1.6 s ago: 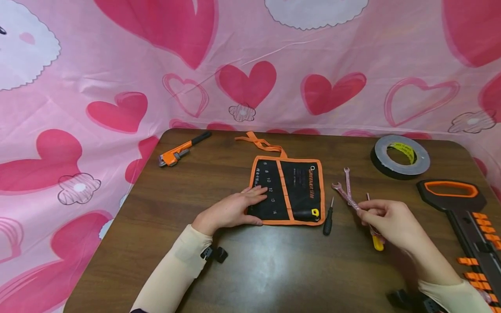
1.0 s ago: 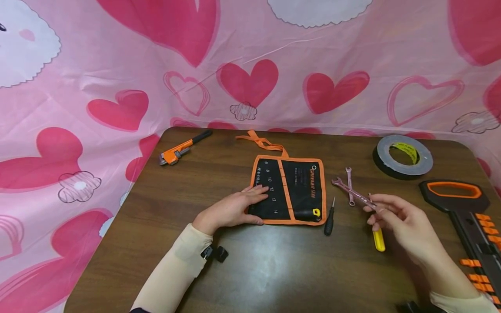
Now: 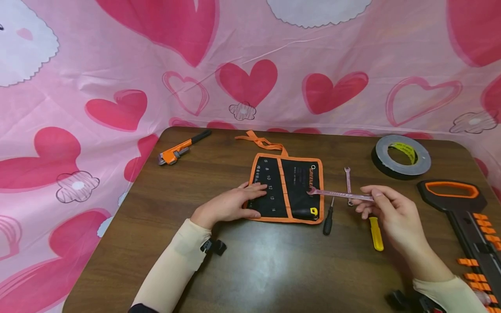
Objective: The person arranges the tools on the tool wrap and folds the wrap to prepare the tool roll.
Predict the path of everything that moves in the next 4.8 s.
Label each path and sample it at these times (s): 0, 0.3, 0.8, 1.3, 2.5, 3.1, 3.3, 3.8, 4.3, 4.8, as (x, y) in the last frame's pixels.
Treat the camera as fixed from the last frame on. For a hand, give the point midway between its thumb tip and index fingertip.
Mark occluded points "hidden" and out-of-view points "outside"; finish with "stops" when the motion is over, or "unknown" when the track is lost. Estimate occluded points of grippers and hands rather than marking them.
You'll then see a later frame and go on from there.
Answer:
large silver combination wrench: (343, 196) (334, 198) (327, 201) (329, 200) (319, 201) (310, 201) (306, 200) (302, 199) (296, 199) (291, 199)
right hand: (368, 191) (359, 191) (347, 193) (341, 202) (330, 204) (317, 201) (313, 200) (308, 201) (302, 202) (291, 200)

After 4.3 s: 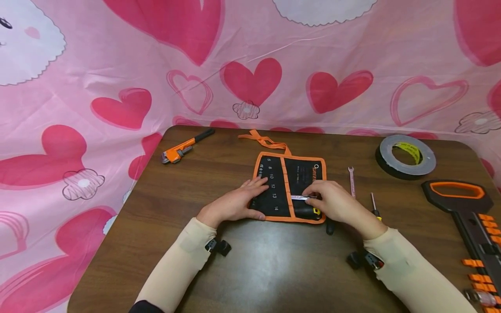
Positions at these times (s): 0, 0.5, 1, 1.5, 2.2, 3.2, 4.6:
yellow-handled screwdriver: (377, 214) (377, 214) (377, 214) (377, 214) (377, 214) (380, 225) (375, 211)
right hand: (305, 201) (294, 199) (297, 199) (318, 197) (357, 206) (385, 227) (385, 225)

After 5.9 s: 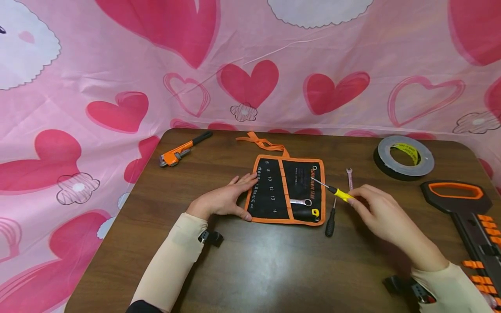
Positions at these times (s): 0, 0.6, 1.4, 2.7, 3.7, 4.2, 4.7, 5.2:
yellow-handled screwdriver: (339, 193) (326, 192) (316, 192) (300, 190) stops
right hand: (349, 202) (336, 199) (325, 198) (306, 194) stops

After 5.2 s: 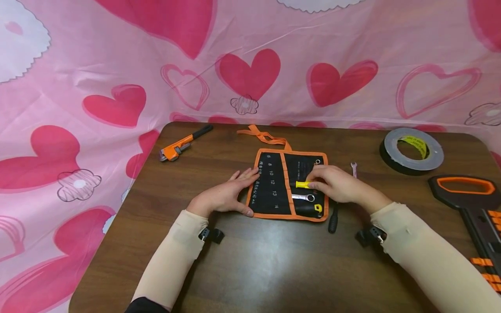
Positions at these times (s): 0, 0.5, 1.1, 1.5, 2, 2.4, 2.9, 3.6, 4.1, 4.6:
right hand: (308, 187) (305, 188) (300, 187) (298, 187) (307, 187) (301, 188) (295, 187) (315, 182) (333, 197) (337, 221)

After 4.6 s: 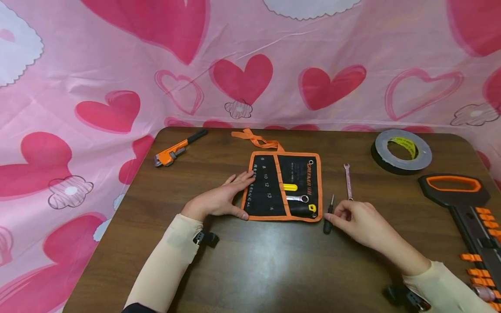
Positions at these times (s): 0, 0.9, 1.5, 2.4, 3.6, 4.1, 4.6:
small black screwdriver: (329, 217) (330, 215) (329, 195) (310, 182) (298, 182) (294, 182) (292, 181)
right hand: (332, 222) (334, 227) (335, 207) (322, 189) (307, 183) (301, 182) (299, 182)

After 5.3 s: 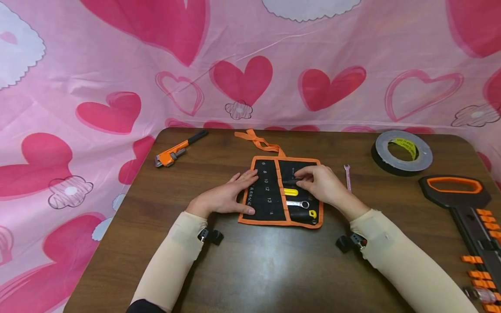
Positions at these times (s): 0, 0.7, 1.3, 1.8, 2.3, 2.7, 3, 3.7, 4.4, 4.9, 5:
right hand: (296, 181) (291, 182) (289, 183) (288, 184) (284, 183) (284, 183) (290, 181) (332, 184) (353, 194) stops

